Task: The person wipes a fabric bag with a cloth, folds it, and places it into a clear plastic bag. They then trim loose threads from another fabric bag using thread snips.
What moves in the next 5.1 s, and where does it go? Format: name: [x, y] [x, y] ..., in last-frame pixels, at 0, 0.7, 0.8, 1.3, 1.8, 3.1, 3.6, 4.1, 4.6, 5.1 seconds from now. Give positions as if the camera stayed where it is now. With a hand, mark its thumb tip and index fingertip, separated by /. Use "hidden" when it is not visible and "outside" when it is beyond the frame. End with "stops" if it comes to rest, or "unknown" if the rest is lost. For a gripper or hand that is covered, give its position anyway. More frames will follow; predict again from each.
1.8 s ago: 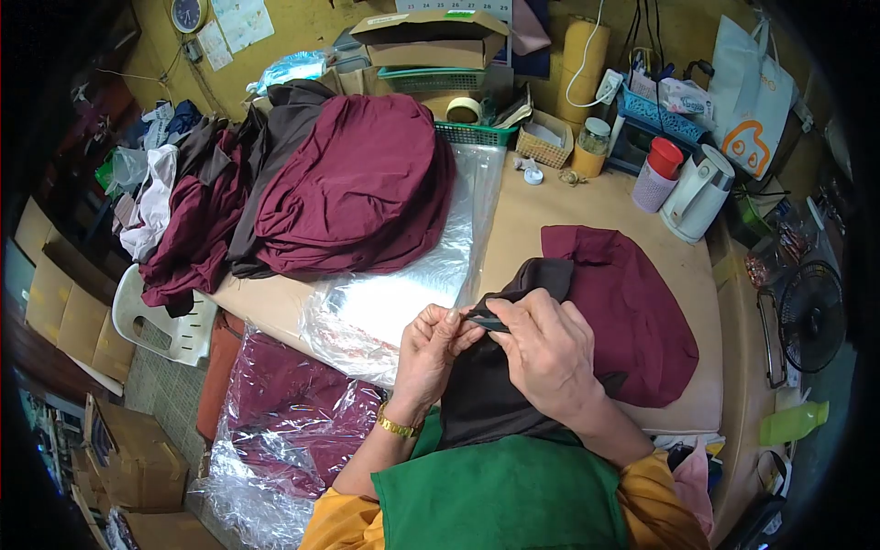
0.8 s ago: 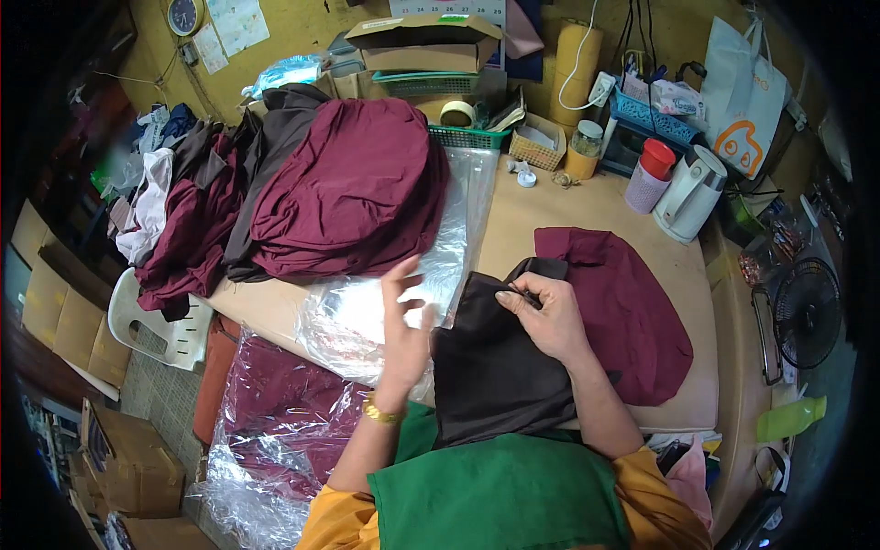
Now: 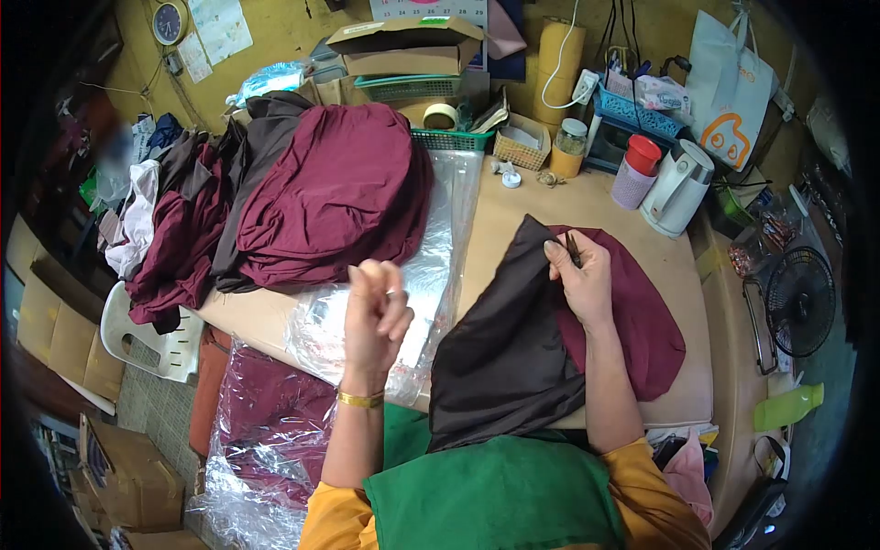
maroon fabric bag with dark lining: [553, 330] [549, 332] [552, 331] [545, 332] [554, 334] [568, 317] [589, 308] [582, 310] [576, 307] [573, 309]
black thread snips: [572, 249] [512, 270] [477, 300] [445, 315] [537, 279] [494, 260] [534, 232] [532, 231] [480, 307] [482, 307]
left hand: [353, 284]/[367, 295] [395, 302]/[408, 319] [395, 302]/[409, 319] [405, 315]/[420, 332] [354, 307]/[360, 311] [453, 298]/[446, 297] [471, 288]/[453, 279] [454, 314]/[452, 337] stops
right hand: [547, 239]/[551, 258] [503, 286]/[511, 260] [484, 311]/[485, 283] [455, 327]/[465, 315] [528, 285]/[541, 270] [486, 261]/[500, 245] [530, 235]/[541, 231] [524, 235]/[528, 223] [487, 315]/[488, 297] [484, 315]/[487, 295]

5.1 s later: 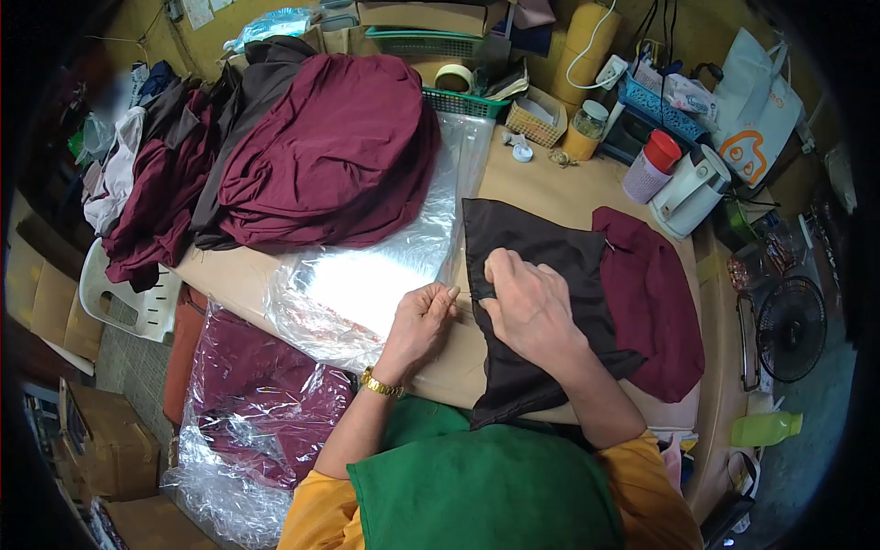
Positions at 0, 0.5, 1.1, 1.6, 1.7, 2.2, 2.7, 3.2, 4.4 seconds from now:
black thread snips: [490, 290] [492, 289] [490, 272] [539, 253] [540, 253] [497, 283] [468, 302] [529, 251] [525, 237]
left hand: [454, 288]/[450, 313] [450, 287]/[448, 312] [439, 291]/[438, 316] [470, 311]/[460, 307] [458, 306]/[457, 315] [448, 300]/[459, 308] [446, 303]/[457, 311] [389, 277]/[394, 297] [425, 317]/[417, 330]
right hand: [491, 299]/[499, 278] [496, 299]/[508, 274] [488, 282]/[505, 255] [528, 254]/[545, 241] [531, 251]/[546, 242] [501, 291]/[504, 269] [484, 307]/[487, 299] [518, 253]/[533, 242] [512, 236]/[527, 231]

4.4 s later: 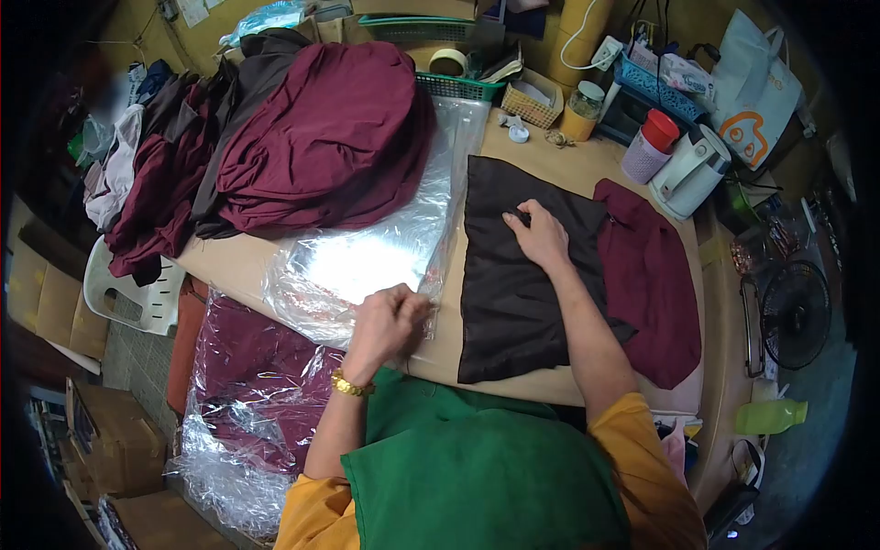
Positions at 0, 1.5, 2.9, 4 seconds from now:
maroon fabric bag with dark lining: [582, 272] [550, 260] [553, 245] [566, 277]
black thread snips: [521, 216] [446, 284] [419, 312] [523, 292]
left hand: [420, 295]/[413, 309] [431, 323]/[429, 299] [383, 303]/[390, 324] [406, 256]/[403, 272]
right hand: [508, 215]/[524, 209] [436, 282]/[446, 282] [418, 318]/[423, 304] [520, 297]/[520, 268]

